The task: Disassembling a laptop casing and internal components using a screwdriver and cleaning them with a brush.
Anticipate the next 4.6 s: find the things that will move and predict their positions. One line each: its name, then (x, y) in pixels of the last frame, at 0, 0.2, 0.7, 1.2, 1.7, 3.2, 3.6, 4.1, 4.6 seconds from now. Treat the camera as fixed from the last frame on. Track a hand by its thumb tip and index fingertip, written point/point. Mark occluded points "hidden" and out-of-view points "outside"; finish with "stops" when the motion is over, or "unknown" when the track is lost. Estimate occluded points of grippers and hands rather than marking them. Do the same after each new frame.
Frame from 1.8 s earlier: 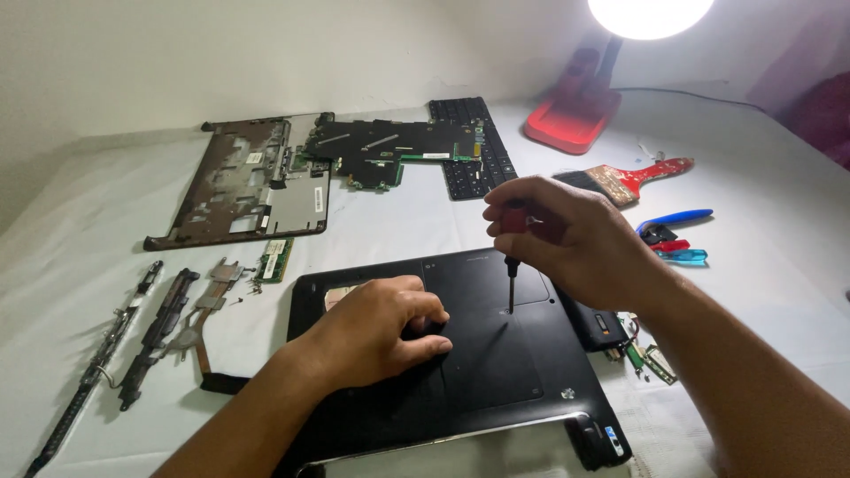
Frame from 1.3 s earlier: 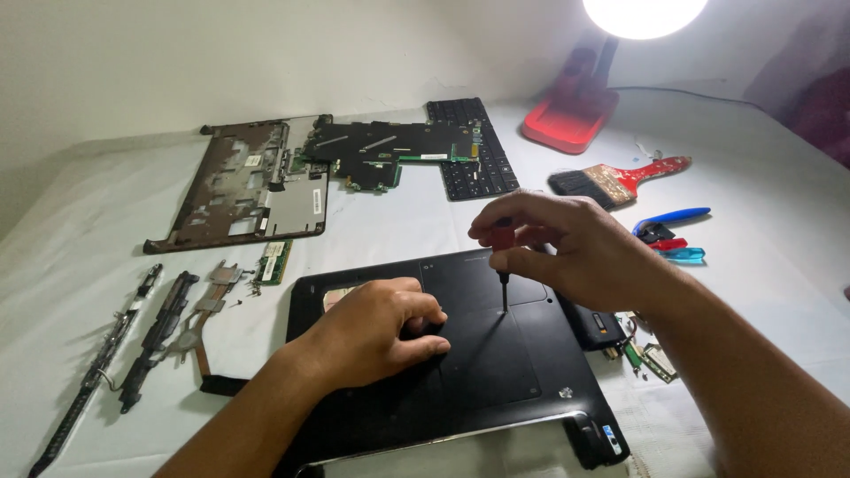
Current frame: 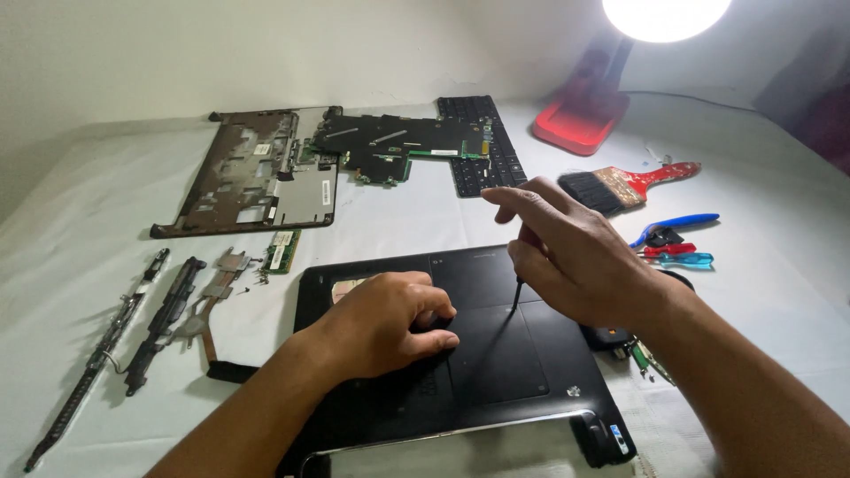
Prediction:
red-handled screwdriver with black collar: (521, 276) (530, 266) (523, 263) (531, 262) (523, 256) (467, 276) (444, 286) (432, 277) (448, 271)
left hand: (444, 336)/(451, 322) (442, 336)/(452, 323) (451, 342)/(447, 321) (449, 344)/(448, 320) (448, 343)/(449, 320) (445, 345)/(443, 320) (443, 328)/(441, 302) (458, 297)/(467, 291) (461, 294)/(471, 283)
right hand: (512, 238)/(483, 199) (501, 236)/(492, 198) (530, 244)/(493, 206) (503, 245)/(500, 210) (508, 263)/(484, 207) (461, 273)/(453, 235) (417, 258)/(447, 249) (428, 257)/(411, 231) (425, 264)/(436, 243)

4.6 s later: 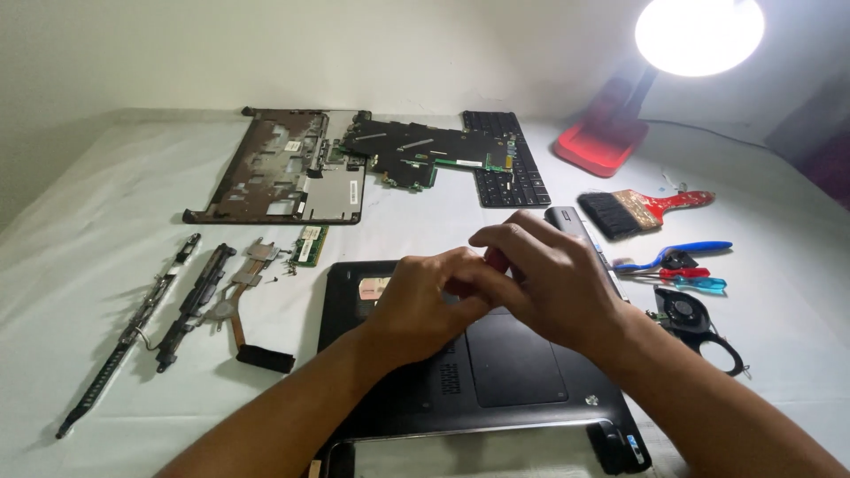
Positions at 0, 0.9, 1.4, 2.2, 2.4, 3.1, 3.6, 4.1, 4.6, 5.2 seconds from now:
red-handled screwdriver with black collar: (487, 275) (477, 275) (497, 276) (474, 278) (474, 280) (498, 261) (544, 258) (558, 278) (546, 271) (497, 271)
left hand: (496, 298)/(506, 289) (486, 293)/(487, 299) (502, 297)/(518, 297) (489, 295)/(456, 310) (470, 333)/(463, 314) (464, 342)/(458, 326) (472, 324)/(452, 320) (470, 325)/(453, 321) (468, 327)/(455, 323) (467, 361)/(439, 344)
right hand: (466, 266)/(477, 247) (476, 269)/(468, 239) (466, 272)/(494, 264) (479, 277)/(457, 240) (476, 277)/(460, 242) (490, 255)/(485, 214) (542, 244)/(526, 204) (566, 282)/(543, 255) (543, 269)/(528, 236) (504, 262)/(501, 225)

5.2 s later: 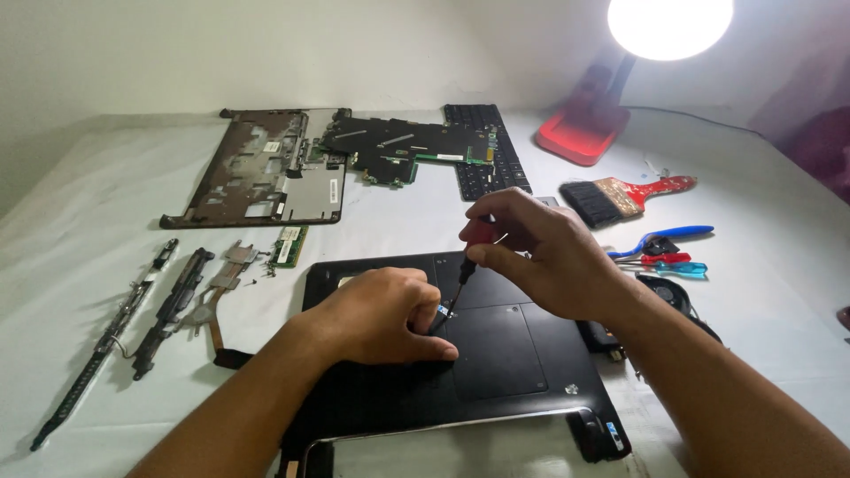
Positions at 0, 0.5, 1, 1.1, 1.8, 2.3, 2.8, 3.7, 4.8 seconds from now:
red-handled screwdriver with black collar: (469, 263) (462, 274) (469, 257) (488, 235) (500, 241) (566, 195) (618, 158) hidden hidden
paintbrush with red handle: (624, 198) (624, 198) (624, 198) (624, 198) (624, 198) (624, 198) (624, 198) (629, 198) (648, 150)
left hand: (444, 354)/(416, 338) (444, 354)/(414, 339) (447, 351)/(417, 341) (447, 350)/(417, 340) (460, 357)/(415, 351) (422, 364)/(411, 320) (391, 452)/(400, 384) (386, 308)/(382, 279) (399, 326)/(395, 280)
right hand: (476, 253)/(472, 216) (464, 274)/(455, 239) (470, 244)/(469, 206) (488, 218)/(492, 176) (494, 238)/(471, 219) (512, 238)/(496, 220) (600, 172)/(607, 147) (648, 187)/(666, 203) (651, 168)/(652, 157)

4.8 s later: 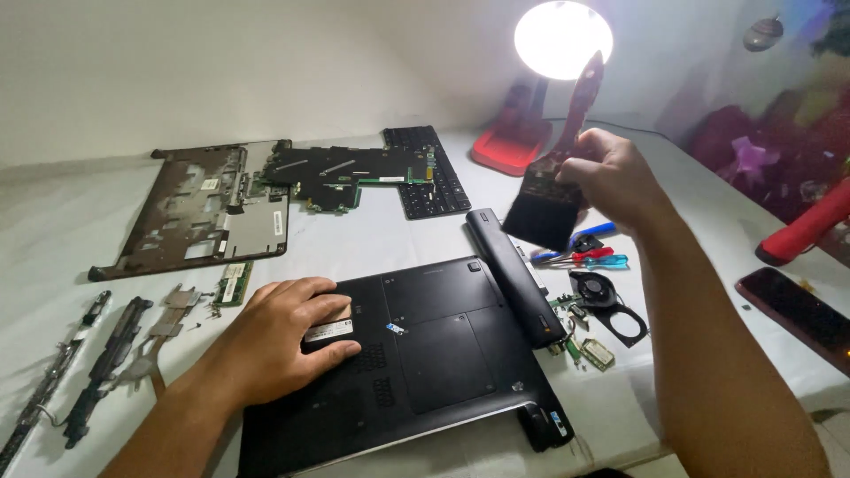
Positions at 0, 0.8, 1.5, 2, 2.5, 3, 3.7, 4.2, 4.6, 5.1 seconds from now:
paintbrush with red handle: (563, 159) (577, 422) (455, 411) outside outside outside outside (24, 352) (114, 297) (352, 231)
left hand: (355, 348)/(348, 304) (359, 349)/(353, 310) (361, 345)/(353, 307) (359, 344)/(349, 307) (357, 342)/(349, 306) (325, 327)/(349, 304) (404, 424)/(404, 381) (395, 398)/(396, 391) (398, 405)/(397, 391) (402, 415)/(402, 388)
right hand: (566, 175)/(566, 165) (573, 470)/(567, 410) (491, 454)/(479, 407) (360, 477)/(333, 437) outside (143, 464)/(58, 420) (183, 397)/(159, 363) (191, 308)/(228, 305) (236, 268)/(230, 268) (380, 223)/(394, 220)

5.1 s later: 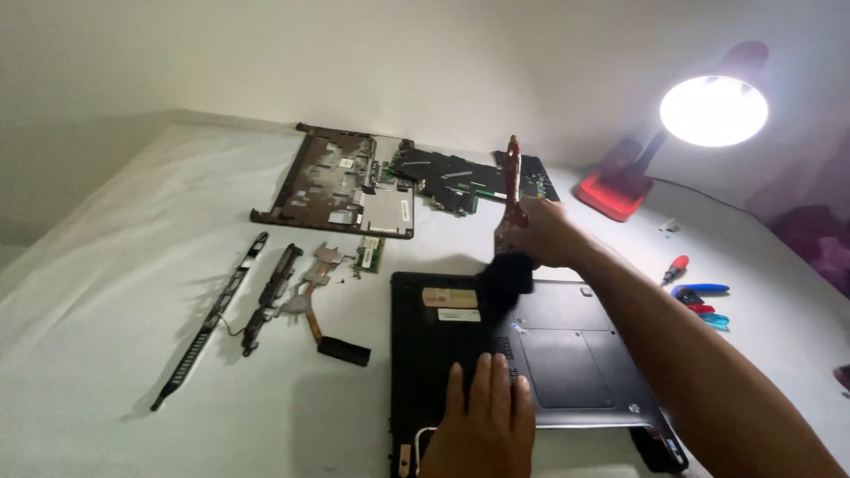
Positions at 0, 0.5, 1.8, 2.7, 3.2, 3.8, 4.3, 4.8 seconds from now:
paintbrush with red handle: (511, 232) (572, 247) (531, 301) (512, 276) (447, 289) (451, 378) (644, 275) (723, 420)
left hand: (523, 408)/(523, 384) (519, 410)/(519, 384) (525, 423)/(526, 389) (459, 470)/(384, 375) (458, 473)/(372, 365) (451, 459)/(362, 364) (411, 459)/(413, 411) outside/(409, 421)
right hand: (504, 233)/(515, 233) (583, 266)/(580, 259) (532, 340)/(535, 327) (523, 295)/(516, 279) (448, 314)/(460, 303) (456, 398)/(444, 379) (641, 296)/(655, 274) (702, 444)/(709, 413)

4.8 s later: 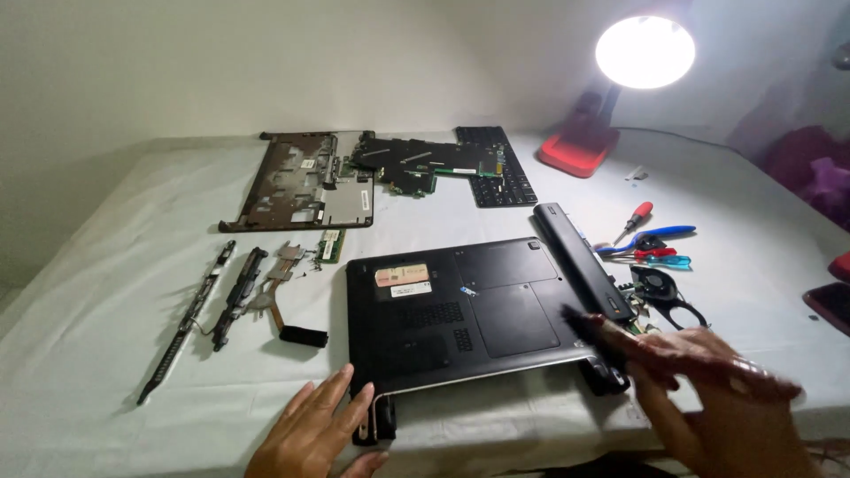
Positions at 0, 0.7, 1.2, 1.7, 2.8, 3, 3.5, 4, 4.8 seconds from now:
paintbrush with red handle: (651, 353) (385, 462) (793, 226) (619, 193) (616, 200) stops
left hand: (385, 447)/(369, 389) (377, 445)/(362, 385) (381, 455)/(369, 382) (357, 437)/(358, 393) (394, 435)/(369, 404) (451, 371)/(438, 318) (475, 341)/(475, 292) (472, 338)/(484, 297) (502, 303)/(461, 253)
right hand: (640, 378)/(643, 349) outside/(409, 461) (787, 237)/(806, 192) (606, 190)/(659, 177) (530, 293)/(554, 282) (530, 281)/(553, 280) (528, 288)/(553, 278) (528, 288)/(547, 278) (531, 285)/(542, 279)

